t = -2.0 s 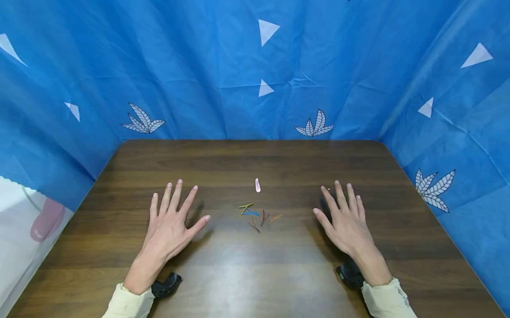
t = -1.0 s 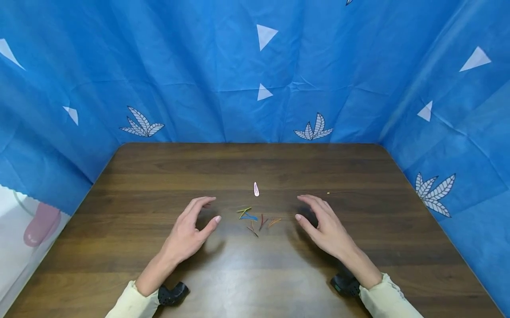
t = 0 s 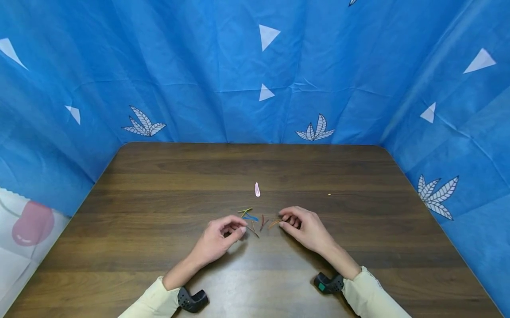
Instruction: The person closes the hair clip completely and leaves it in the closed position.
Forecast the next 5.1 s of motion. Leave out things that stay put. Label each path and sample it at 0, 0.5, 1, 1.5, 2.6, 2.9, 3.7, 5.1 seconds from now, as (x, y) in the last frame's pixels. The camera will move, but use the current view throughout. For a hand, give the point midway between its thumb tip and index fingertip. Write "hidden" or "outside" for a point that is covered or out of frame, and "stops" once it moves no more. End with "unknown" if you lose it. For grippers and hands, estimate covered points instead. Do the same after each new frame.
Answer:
orange hair clip: (273, 223) (273, 223) (274, 225) (273, 224) (268, 233) (267, 237) (263, 239) (262, 240)
left hand: (246, 230) (251, 237) (252, 237) (251, 237) (253, 241) (255, 243) stops
right hand: (280, 221) (278, 226) (279, 226) (279, 229) (275, 236) (272, 240) (269, 243) (267, 243)

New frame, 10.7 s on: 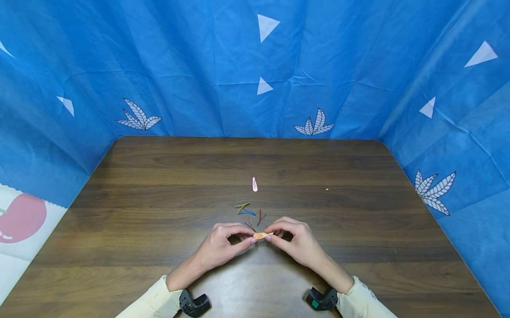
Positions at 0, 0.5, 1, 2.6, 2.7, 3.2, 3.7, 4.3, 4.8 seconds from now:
orange hair clip: (263, 235) (272, 225) (284, 211) (290, 199) stops
right hand: (265, 238) (274, 227) (287, 214) (294, 202) stops

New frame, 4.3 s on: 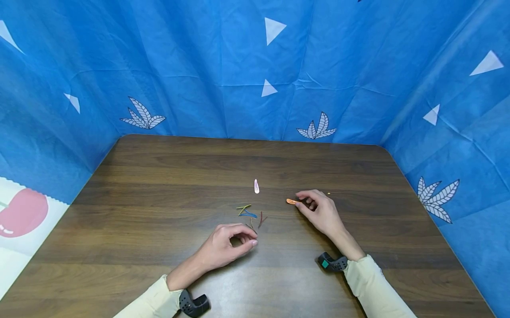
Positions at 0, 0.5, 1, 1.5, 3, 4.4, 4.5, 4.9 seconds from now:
right hand: (297, 202) (293, 203) (285, 207) (275, 212) (266, 219) stops

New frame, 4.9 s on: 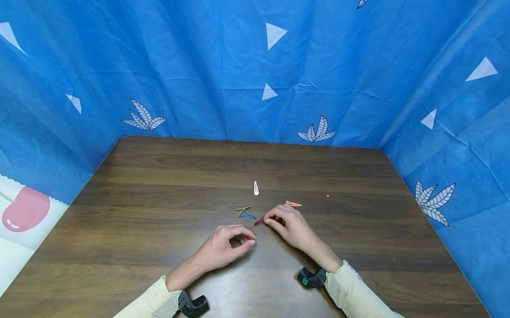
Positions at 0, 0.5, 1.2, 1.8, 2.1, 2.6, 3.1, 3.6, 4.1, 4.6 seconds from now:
red hair clip: (261, 222) (261, 220) (262, 220) (261, 227) (260, 231) (257, 238) stops
right hand: (263, 223) (265, 223) (266, 224) (266, 231) (266, 235) (263, 242) (261, 243) (261, 240) (259, 243) (260, 244)

